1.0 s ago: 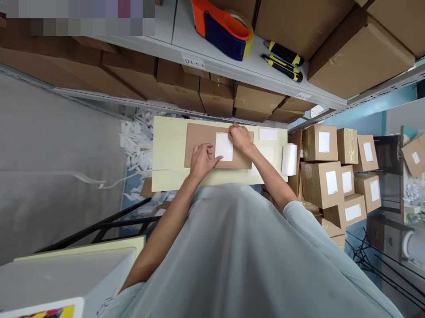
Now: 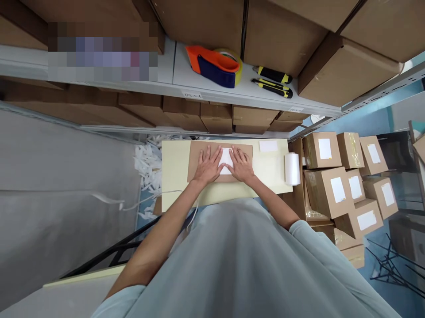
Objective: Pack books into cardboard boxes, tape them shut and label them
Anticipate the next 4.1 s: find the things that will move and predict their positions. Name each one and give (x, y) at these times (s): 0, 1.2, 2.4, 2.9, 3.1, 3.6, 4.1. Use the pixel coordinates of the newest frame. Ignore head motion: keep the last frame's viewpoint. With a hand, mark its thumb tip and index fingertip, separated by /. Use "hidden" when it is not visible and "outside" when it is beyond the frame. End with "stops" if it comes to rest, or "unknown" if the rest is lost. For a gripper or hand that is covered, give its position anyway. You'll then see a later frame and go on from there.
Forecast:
long taped cardboard box: (220, 162) (220, 162) (206, 184) (224, 204) (259, 221) (313, 271) (321, 244)
left hand: (224, 164)/(223, 149) (221, 169)/(223, 153) (179, 183)/(171, 174) unknown
right hand: (225, 165)/(228, 150) (226, 160)/(227, 148) (237, 187)/(244, 174) (255, 217)/(259, 205) (277, 238)/(283, 226) (320, 296)/(321, 289) unknown

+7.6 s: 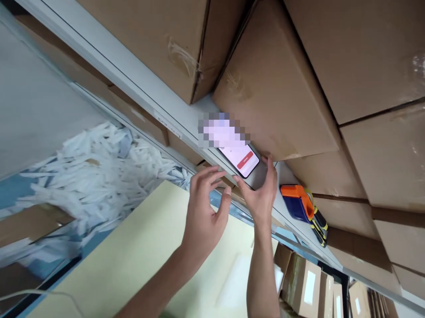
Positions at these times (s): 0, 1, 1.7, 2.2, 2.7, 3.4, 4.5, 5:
left hand: (226, 188)/(227, 175) (225, 185)/(227, 170) (218, 235)/(221, 215) unknown
right hand: (235, 175)/(270, 153) (237, 175)/(266, 151) (241, 173)/(266, 153) outside unknown

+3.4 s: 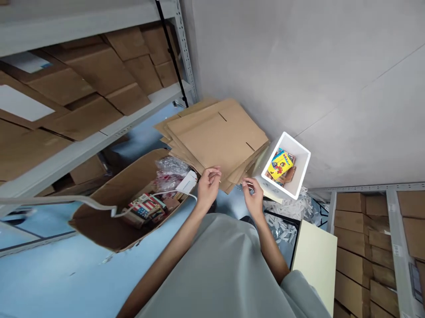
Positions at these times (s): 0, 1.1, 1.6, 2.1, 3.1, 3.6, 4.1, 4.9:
yellow book with blue spine: (280, 165) (280, 165) (282, 163) (285, 167) (347, 293) outside outside (392, 316)
right hand: (244, 183)/(242, 180) (286, 170)/(286, 170) (285, 166)/(286, 165) (291, 170)/(290, 170) outside outside outside outside

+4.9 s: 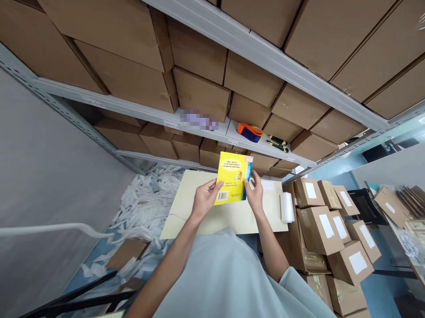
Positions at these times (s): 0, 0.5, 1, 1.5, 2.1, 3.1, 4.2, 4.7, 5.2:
yellow book with blue spine: (234, 178) (244, 174) (241, 180) (250, 176) (243, 178) (242, 185) (241, 183) (246, 176) (244, 183)
left hand: (225, 183)/(227, 180) (238, 186)/(236, 175) (239, 182)/(235, 181) (247, 189)/(241, 178) (240, 183)/(235, 180) (239, 192)/(236, 189) (234, 189)/(231, 186) (244, 194)/(244, 189) (238, 187)/(234, 184)
right hand: (244, 179)/(246, 173) (246, 177)/(243, 179) (253, 178)/(250, 177) (252, 180)/(249, 182) (251, 180)/(251, 176) (253, 185)/(247, 186) (246, 181)/(244, 180) (241, 184)/(239, 187) (252, 184)/(246, 184)

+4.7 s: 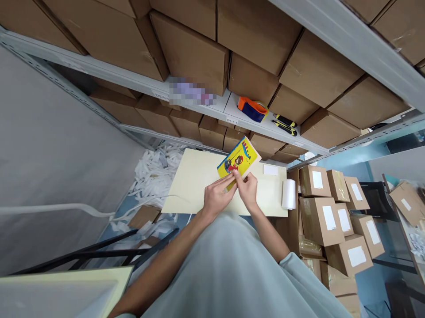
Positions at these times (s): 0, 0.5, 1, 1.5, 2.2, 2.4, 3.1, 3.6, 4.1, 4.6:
yellow book with blue spine: (239, 162) (236, 169) (238, 163) (237, 170) (235, 179) (240, 170) (216, 179) (197, 174) (195, 167) (196, 168)
left hand: (236, 181)/(237, 175) (229, 173)/(228, 169) (239, 180)/(238, 174) (226, 173)/(223, 169) (221, 171)/(221, 170) (225, 171)/(222, 170) (212, 182)/(207, 172) (184, 180)/(185, 175) (182, 177)/(183, 169) (230, 194)/(229, 192)
right hand: (233, 170)/(233, 172) (246, 171)/(241, 170) (234, 171)/(236, 169) (243, 176)/(239, 174) (251, 175)/(245, 170) (259, 164)/(243, 173) (221, 184)/(223, 176) (196, 171)/(201, 173) (197, 166)/(201, 167) (263, 190)/(267, 186)

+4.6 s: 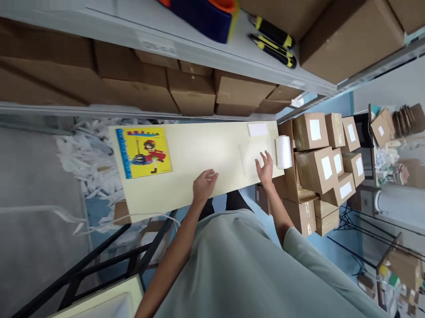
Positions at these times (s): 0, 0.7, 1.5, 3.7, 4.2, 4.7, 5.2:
yellow book with blue spine: (144, 152) (144, 152) (144, 152) (153, 138) (198, 167) stops
roll of white wrapping film: (284, 152) (279, 149) (243, 154) (279, 153) stops
left hand: (214, 174)/(212, 171) (228, 159)/(227, 161) (216, 169)/(203, 157) (133, 163)/(131, 163) (191, 180)/(189, 180) (190, 178)/(184, 177) (178, 177)/(180, 177)
right hand: (255, 158)/(258, 152) (274, 159)/(282, 148) (240, 164)/(248, 151) unknown

